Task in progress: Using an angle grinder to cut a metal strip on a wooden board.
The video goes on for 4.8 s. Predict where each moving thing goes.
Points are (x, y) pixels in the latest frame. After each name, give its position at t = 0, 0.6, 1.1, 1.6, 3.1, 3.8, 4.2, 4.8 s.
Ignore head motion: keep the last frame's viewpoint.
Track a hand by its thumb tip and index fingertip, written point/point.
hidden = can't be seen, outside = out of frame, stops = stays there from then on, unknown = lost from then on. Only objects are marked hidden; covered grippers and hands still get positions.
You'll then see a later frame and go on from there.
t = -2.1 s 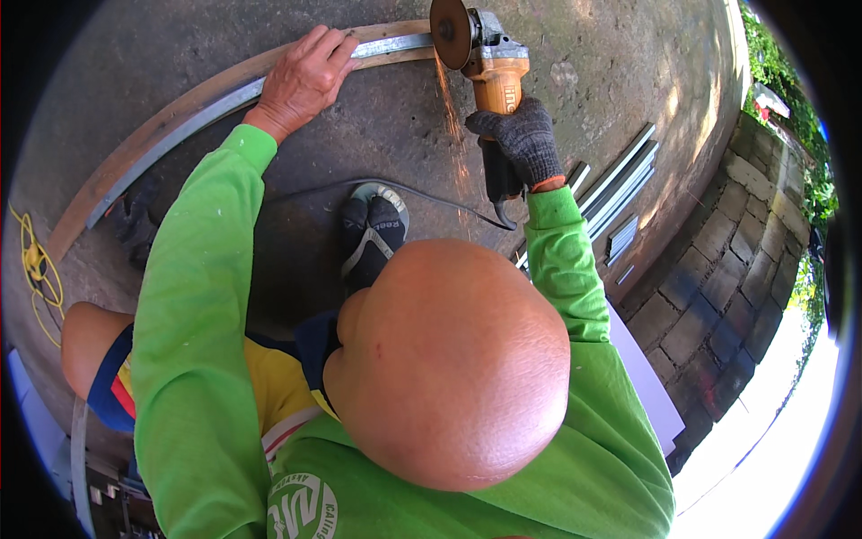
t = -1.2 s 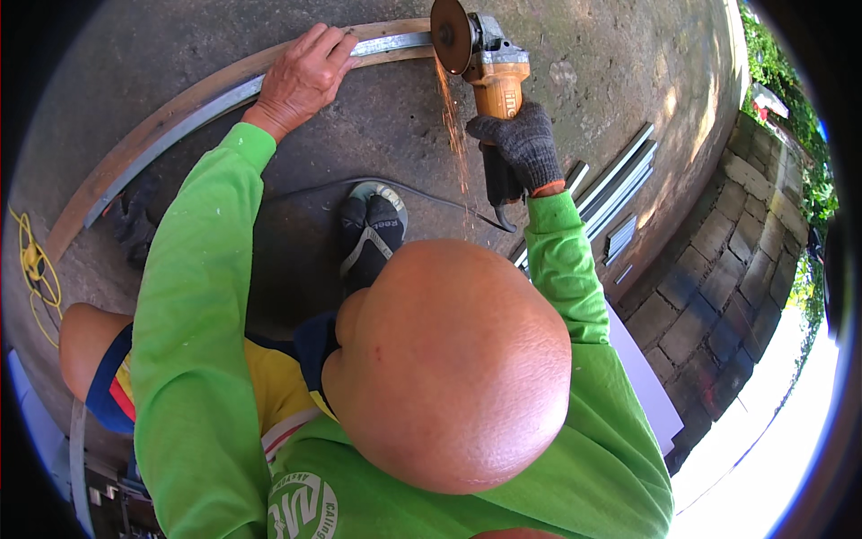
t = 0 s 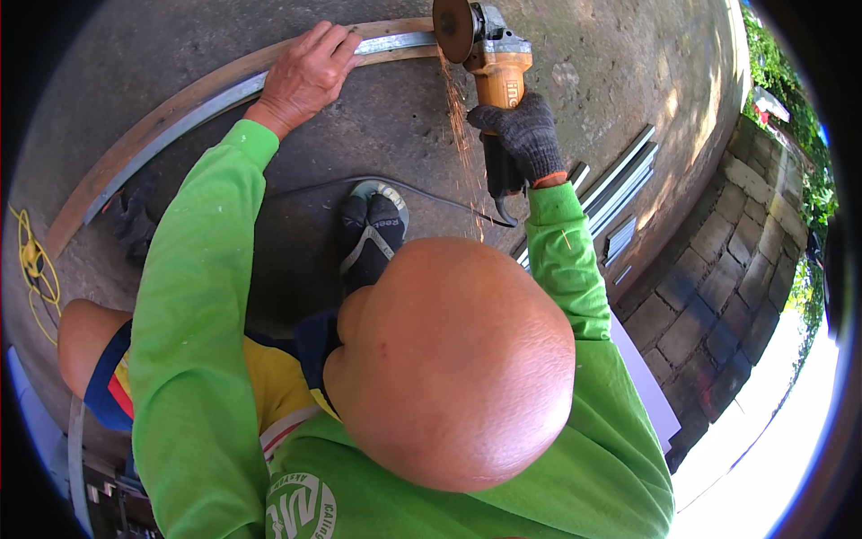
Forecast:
orange angle grinder: (500, 81) (500, 91) (501, 90) (502, 96) (501, 98) (499, 91) (499, 97) (510, 104)
right hand: (471, 112)/(489, 109) (469, 124)/(491, 117) (468, 122)/(491, 116) (471, 128)/(491, 124) (470, 129)/(491, 123) (467, 122)/(486, 118) (467, 126)/(487, 122) (481, 137)/(498, 124)

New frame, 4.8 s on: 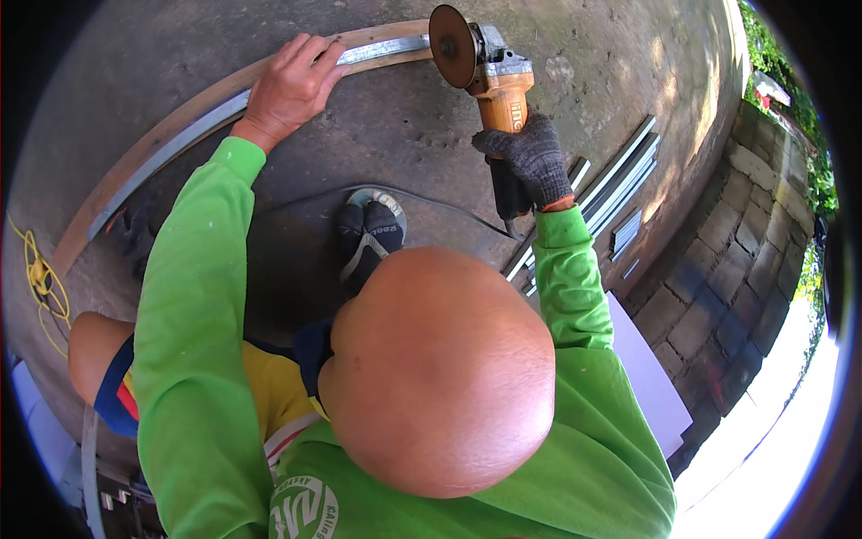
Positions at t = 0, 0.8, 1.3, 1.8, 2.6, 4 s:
right hand: (475, 138)/(492, 123) (465, 136)/(486, 121) (464, 137)/(487, 121) (469, 137)/(487, 122) (469, 135)/(489, 118) (464, 125)/(487, 114)

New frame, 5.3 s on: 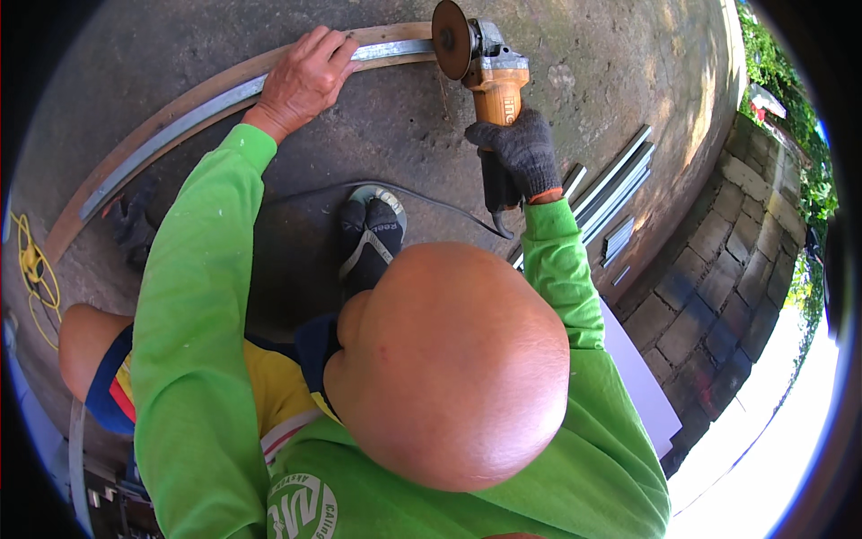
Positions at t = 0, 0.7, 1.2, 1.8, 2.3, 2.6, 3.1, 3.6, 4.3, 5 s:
orange angle grinder: (497, 98) (499, 102) (498, 96) (497, 95) (499, 101) (500, 103) (497, 98) (499, 99) (543, 139) (538, 154)
right hand: (466, 131)/(490, 124) (467, 134)/(489, 124) (466, 128)/(489, 122) (468, 130)/(489, 123) (467, 135)/(489, 123) (467, 135)/(491, 125) (466, 131)/(492, 123) (467, 130)/(488, 123) (510, 164)/(516, 157) (514, 176)/(512, 172)

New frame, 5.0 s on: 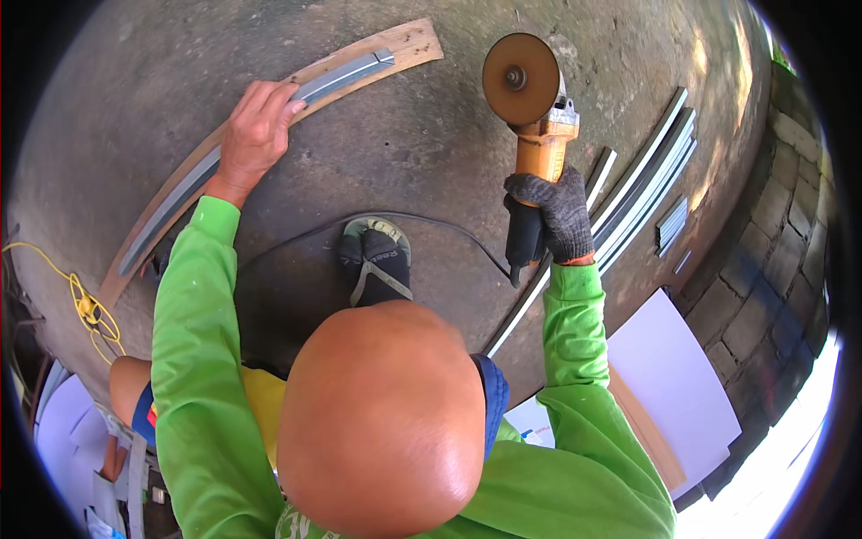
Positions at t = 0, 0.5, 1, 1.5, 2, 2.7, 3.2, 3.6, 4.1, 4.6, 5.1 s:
orange angle grinder: (540, 148) (516, 137) (502, 122) (489, 111) (487, 109) (485, 104) (490, 104) (486, 102) (490, 95) (489, 100) (478, 94)
galvanized metal strip: (213, 159) (212, 158) (220, 161) (228, 154) (233, 154) stops
left hand: (298, 101)/(294, 87) (302, 100)/(297, 86) (311, 107)/(302, 90) (321, 105)/(309, 89) stops
right hand: (513, 181)/(517, 174) (489, 178)/(505, 161) (474, 165)/(496, 143) (460, 154)/(485, 132) (456, 153)/(485, 133) (458, 149)/(485, 126) (460, 150)/(491, 129) (458, 148)/(488, 131) (462, 141)/(491, 124) (461, 144)/(490, 128) (453, 141)/(481, 125)

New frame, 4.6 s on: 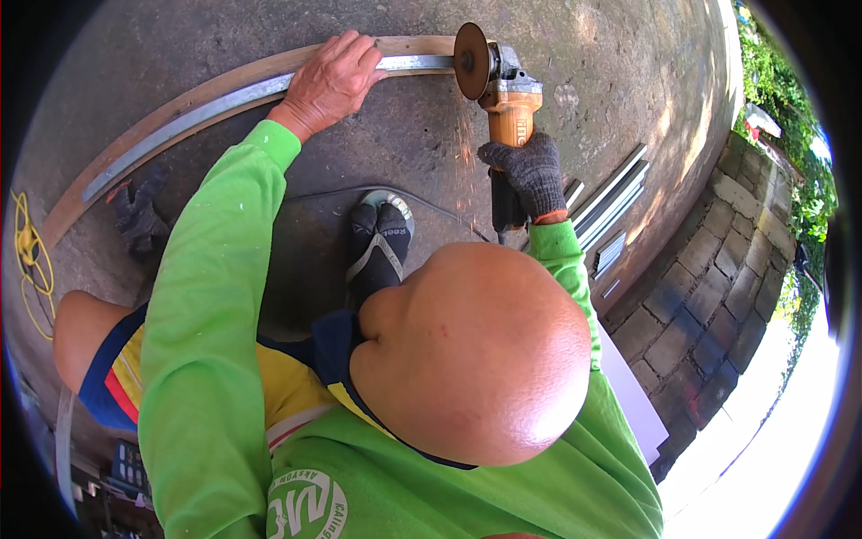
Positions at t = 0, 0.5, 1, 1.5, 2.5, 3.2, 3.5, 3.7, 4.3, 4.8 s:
orange angle grinder: (510, 121) (505, 114) (556, 144) (539, 166) (532, 131) (531, 109) (542, 118) (541, 125) (515, 109) (513, 109)
galvanized metal strip: (275, 85) (272, 86) (263, 88) (264, 83) (262, 77) (243, 86) (246, 89) (254, 85) (263, 86) (266, 85)
left hand: (377, 73)/(375, 55) (377, 71)/(370, 58) (366, 73)/(364, 52) (354, 66)/(355, 50) (350, 65)/(355, 46) (332, 79)/(327, 58) (328, 75)/(327, 56) (343, 72)/(344, 50) (360, 67)/(360, 44) (365, 69)/(365, 47)
right hand: (481, 150)/(500, 144) (477, 146)/(495, 139) (527, 159)/(530, 156) (514, 184)/(516, 179) (511, 162)/(522, 141) (514, 144)/(522, 116) (520, 150)/(532, 127) (516, 155)/(530, 135) (489, 143)/(502, 129) (486, 139)/(501, 130)

